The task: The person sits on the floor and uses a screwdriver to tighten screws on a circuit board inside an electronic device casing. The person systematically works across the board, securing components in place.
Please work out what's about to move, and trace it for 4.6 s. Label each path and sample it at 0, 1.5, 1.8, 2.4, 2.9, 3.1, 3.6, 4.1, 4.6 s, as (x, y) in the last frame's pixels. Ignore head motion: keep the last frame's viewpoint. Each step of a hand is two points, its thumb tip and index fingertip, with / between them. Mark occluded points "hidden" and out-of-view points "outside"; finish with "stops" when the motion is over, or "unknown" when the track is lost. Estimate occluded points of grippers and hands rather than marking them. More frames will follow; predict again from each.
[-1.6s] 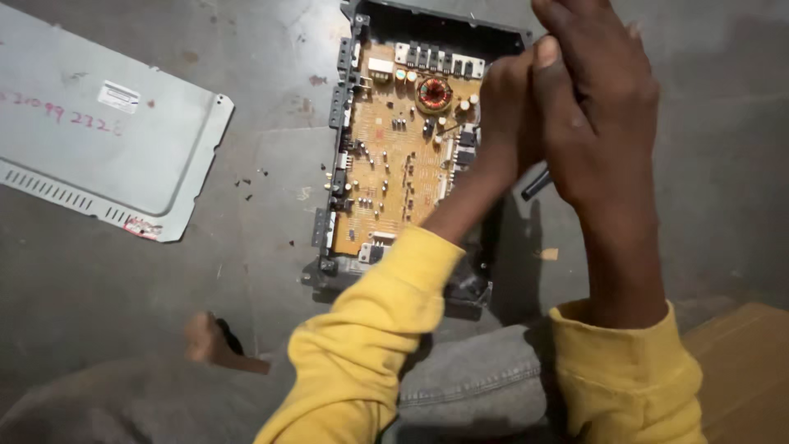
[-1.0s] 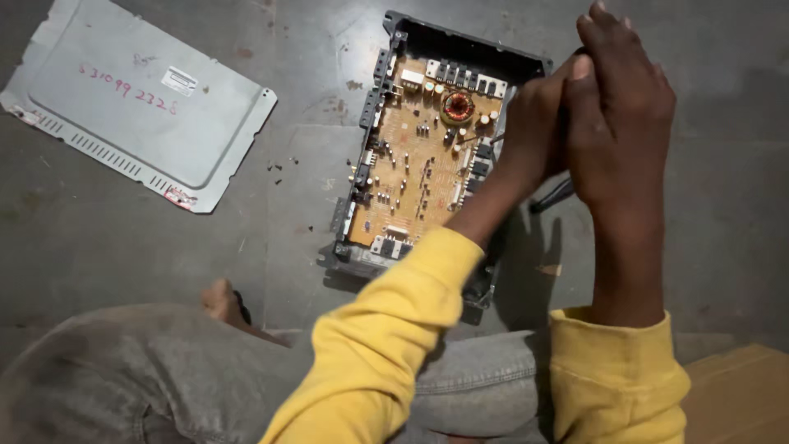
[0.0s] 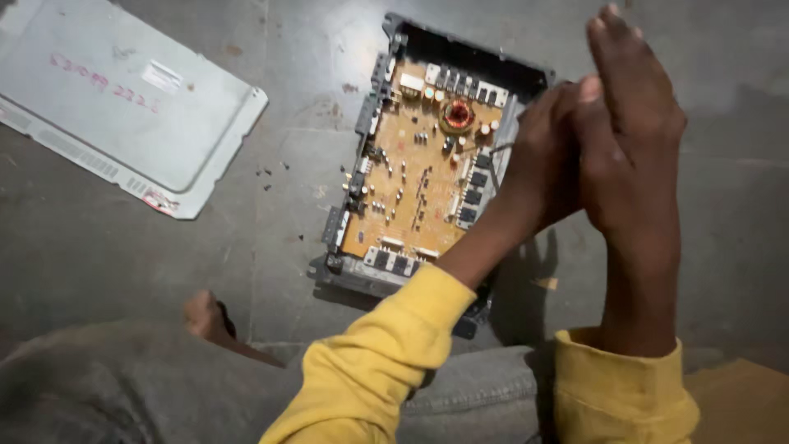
red-handled screwdriver: (508, 146) (499, 154) (495, 158) (503, 143) (503, 142) (503, 147) (604, 92) (583, 144) (570, 162)
left hand: (608, 134)/(593, 91) (605, 112)/(589, 91) (617, 113)/(606, 73) (624, 110)/(624, 50) (619, 115)/(603, 116) (616, 105)/(595, 107) (629, 115)/(635, 109) (363, 87)/(367, 71) (290, 147)/(285, 137)
right hand: (591, 86)/(600, 25) (571, 96)/(574, 33) (571, 99)/(579, 43) (616, 91)/(604, 32) (591, 92)/(567, 61) (600, 101)/(574, 63) (620, 92)/(608, 51) (603, 122)/(647, 85) (600, 149)/(637, 111)

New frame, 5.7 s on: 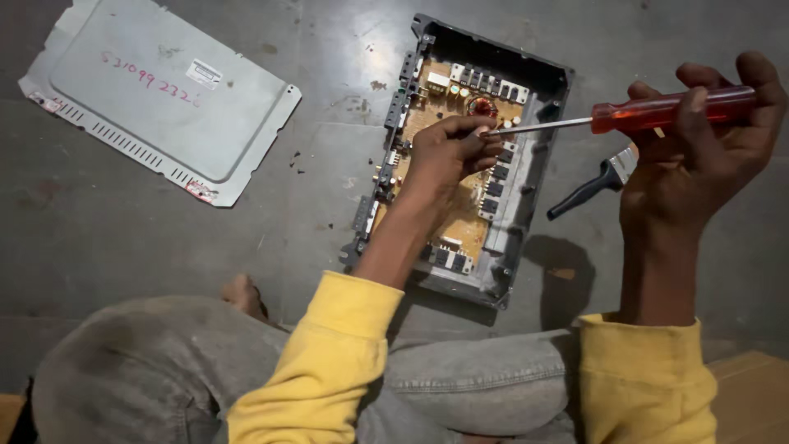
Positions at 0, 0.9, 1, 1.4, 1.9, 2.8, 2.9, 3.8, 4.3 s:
red-handled screwdriver: (623, 117) (630, 112) (640, 115) (654, 116) (640, 42) (579, 23) (579, 22) (574, 23) (555, 18)
left hand: (479, 130)/(491, 121) (488, 125)/(494, 112) (492, 128)/(498, 117) (514, 146)/(519, 132) (509, 116)/(525, 45) (488, 91)/(501, 58) (487, 89)/(502, 55) (543, 242)/(542, 215) (535, 236)/(535, 218)
right hand: (690, 102)/(733, 74) (692, 110)/(737, 76) (698, 102)/(742, 74) (694, 100)/(756, 77) (638, 34)/outside (571, 17)/outside (568, 15)/outside (561, 19)/outside (544, 10)/outside

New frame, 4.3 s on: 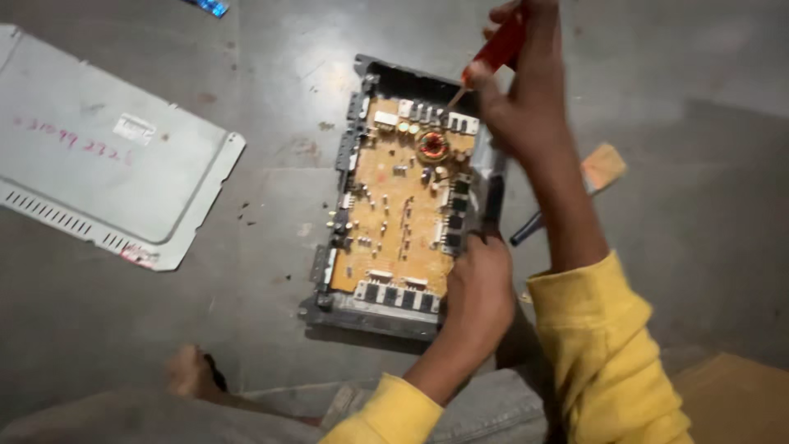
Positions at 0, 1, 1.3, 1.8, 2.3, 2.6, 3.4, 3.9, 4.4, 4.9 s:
red-handled screwdriver: (483, 64) (486, 67) (481, 66) (486, 61) (482, 62) (476, 59) (469, 65) (462, 71) (495, 74) (691, 150)
left hand: (495, 275)/(494, 256) (502, 237)/(482, 212) (471, 220)/(447, 162) (461, 225)/(443, 171) (463, 223)/(441, 167) (459, 225)/(442, 167) (456, 223)/(441, 165) (469, 222)/(438, 171) (463, 219)/(444, 165) (458, 284)/(459, 305)
right hand: (473, 54)/outside (478, 52)/(508, 10) (477, 64)/(497, 19) (458, 59)/outside (461, 61)/(505, 18) (471, 52)/(500, 24) (496, 44)/(498, 29) (477, 49)/(484, 47) (506, 55)/(531, 26) (661, 154)/(703, 128)

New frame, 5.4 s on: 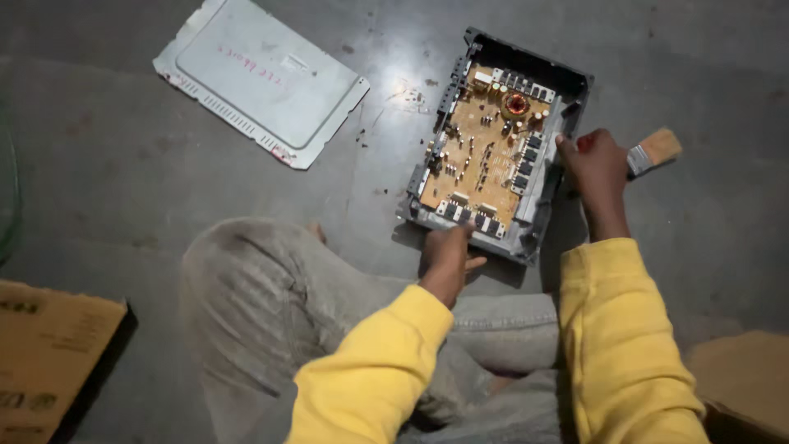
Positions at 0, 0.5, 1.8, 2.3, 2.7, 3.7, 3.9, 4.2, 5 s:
open device casing with circuit board: (498, 148) (507, 141) (572, 72) (555, 59) (560, 91) (473, 121) (480, 125) (471, 127) (456, 136)
red-handled screwdriver: (582, 148) (590, 142) hidden hidden (647, 184) (592, 182) (679, 280) (671, 256) (608, 165)
left hand: (471, 219)/(473, 231) (459, 218)/(456, 218) (679, 117)/(662, 101) (706, 87)/(692, 76) (614, 164)/(611, 145) (486, 238)/(501, 212) (478, 233)/(488, 218) (443, 167)/(439, 165) (345, 155)/(338, 150)
right hand: (559, 139)/(584, 148) (575, 147)/(579, 145) (591, 123)/(593, 133) (625, 133)/(601, 136) (741, 114)/(662, 98) (568, 181)/(577, 194) (557, 198)/(578, 215) (541, 204)/(568, 220) (694, 125)/(657, 128)

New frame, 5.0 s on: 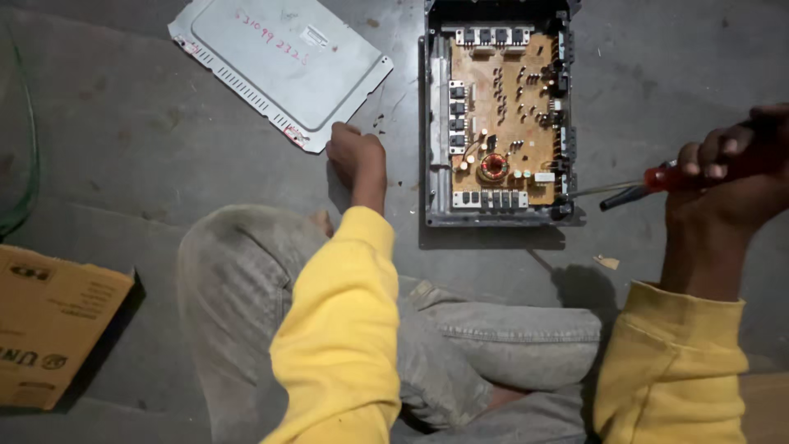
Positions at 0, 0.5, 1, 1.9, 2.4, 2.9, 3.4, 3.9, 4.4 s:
red-handled screwdriver: (672, 176) (669, 182) (625, 263) (595, 209) (584, 198) (584, 197) (581, 151) (575, 189) (577, 192)
left hand: (366, 138)/(358, 132) (383, 124)/(381, 115) (497, 209)/(508, 210) (558, 235)/(567, 201) (555, 239)/(565, 203) (557, 241)/(565, 205) (558, 230)/(571, 215) (510, 199)/(522, 188) (472, 184)/(491, 160)
right hand: outside/(742, 139) outside/(750, 153) (775, 270)/(706, 264) (673, 200)/(664, 209) (648, 179)/(644, 194) (646, 169)/(638, 190) (571, 141)/(620, 100) (586, 189)/(607, 131) (577, 183)/(633, 133)

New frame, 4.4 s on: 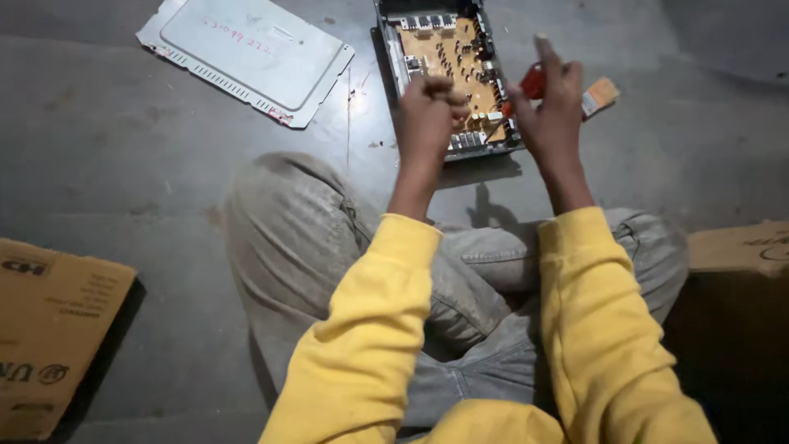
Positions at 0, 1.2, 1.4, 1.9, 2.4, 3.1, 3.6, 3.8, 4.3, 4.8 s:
red-handled screwdriver: (518, 99) (536, 71) (535, 71) (533, 67) (534, 66) (534, 63) (540, 63) (539, 62) (541, 62) (530, 66)
left hand: (441, 106)/(451, 85) (501, 123)/(509, 103) (503, 120)/(507, 106) (502, 118)/(509, 104) (483, 109)/(504, 87) (508, 112)/(513, 87) (505, 115)/(511, 104) (503, 115)/(513, 98) (497, 118)/(514, 95) (496, 112)/(509, 97)
right hand: (516, 94)/(544, 39) (528, 72)/(544, 15) (531, 80)/(542, 17) (522, 67)/(550, 20) (527, 72)/(557, 17) (526, 69)/(556, 20) (521, 60)/(560, 14) (526, 65)/(557, 13) (525, 60)/(558, 16) (526, 76)/(545, 26)

